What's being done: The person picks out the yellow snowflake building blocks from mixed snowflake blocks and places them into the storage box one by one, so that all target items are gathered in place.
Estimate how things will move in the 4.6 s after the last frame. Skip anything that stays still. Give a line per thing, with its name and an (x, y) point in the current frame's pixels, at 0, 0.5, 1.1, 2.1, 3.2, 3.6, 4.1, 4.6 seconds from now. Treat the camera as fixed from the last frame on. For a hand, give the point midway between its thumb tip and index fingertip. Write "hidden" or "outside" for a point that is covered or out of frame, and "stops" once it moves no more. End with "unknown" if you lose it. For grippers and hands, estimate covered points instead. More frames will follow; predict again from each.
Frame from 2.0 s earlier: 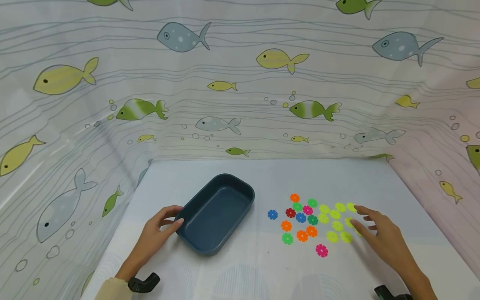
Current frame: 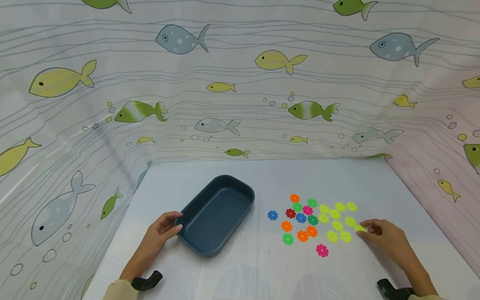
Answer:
yellow snowflake block: (361, 228) (361, 228) (358, 225) (340, 210) (313, 204) (299, 203) (280, 202) (262, 200)
right hand: (358, 230) (358, 230) (355, 226) (339, 211) (311, 204) (297, 203) (277, 203) (259, 200)

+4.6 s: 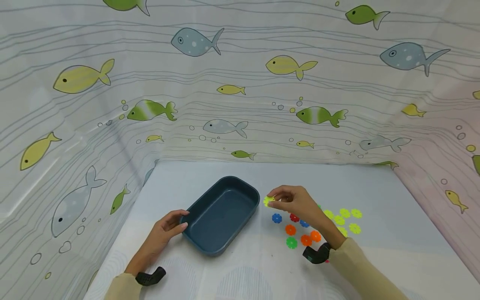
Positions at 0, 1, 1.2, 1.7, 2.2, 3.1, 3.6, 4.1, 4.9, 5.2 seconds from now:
yellow snowflake block: (269, 202) (235, 200) (229, 202) (216, 206) (207, 214) (198, 221) (196, 224) (197, 226) stops
right hand: (265, 202) (230, 201) (224, 202) (210, 208) (201, 213) (192, 219) (191, 224) (191, 226) (189, 218) (192, 212)

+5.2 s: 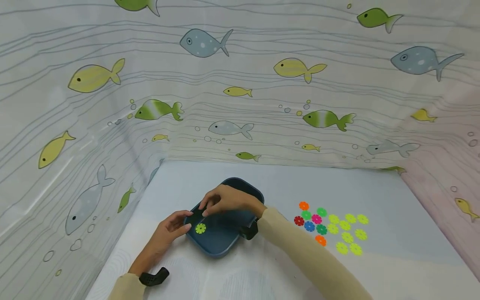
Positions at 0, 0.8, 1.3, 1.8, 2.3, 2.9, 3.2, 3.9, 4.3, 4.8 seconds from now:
right hand: (197, 213) (236, 204) (263, 204) (293, 208) (317, 215) (343, 224) (351, 228) (358, 234) stops

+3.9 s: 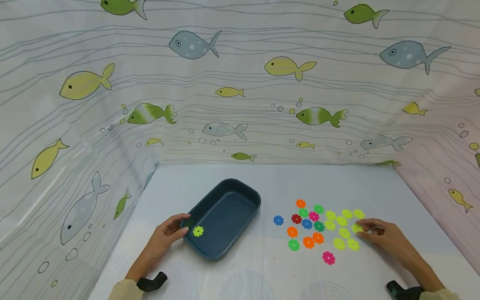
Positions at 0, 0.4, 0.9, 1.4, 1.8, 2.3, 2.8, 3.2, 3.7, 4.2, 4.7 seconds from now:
yellow snowflake block: (357, 228) (357, 229) (359, 228) (357, 230) (357, 226) (354, 219) (347, 216) (342, 213) (333, 210) (318, 206) (300, 204)
right hand: (355, 230) (354, 230) (356, 230) (355, 228) (356, 225) (354, 218) (349, 215) (342, 211) (333, 208) (318, 206) (301, 204)

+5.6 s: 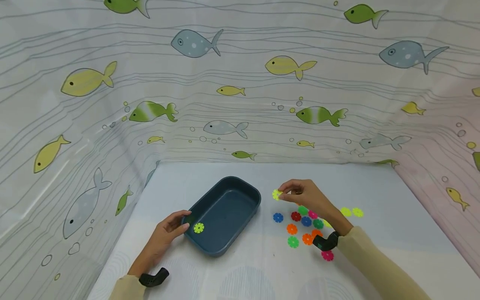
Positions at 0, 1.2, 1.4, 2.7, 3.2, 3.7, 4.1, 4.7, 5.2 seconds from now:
yellow snowflake block: (277, 194) (248, 198) (243, 199) (221, 204) (215, 208) (210, 209) (209, 213) (209, 217) (208, 219)
right hand: (276, 195) (246, 198) (241, 199) (217, 203) (210, 207) (206, 208) (205, 212) (204, 216) (203, 217)

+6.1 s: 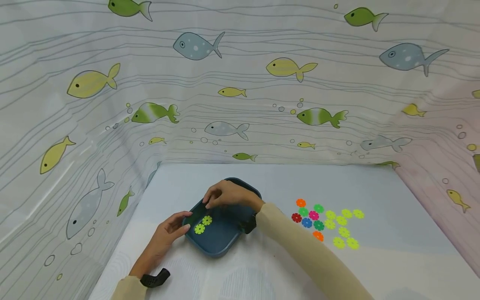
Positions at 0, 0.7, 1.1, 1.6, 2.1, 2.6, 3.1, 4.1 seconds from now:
right hand: (201, 206) (215, 203) (228, 203) (242, 203) (262, 205) (285, 210) (307, 217) (345, 239)

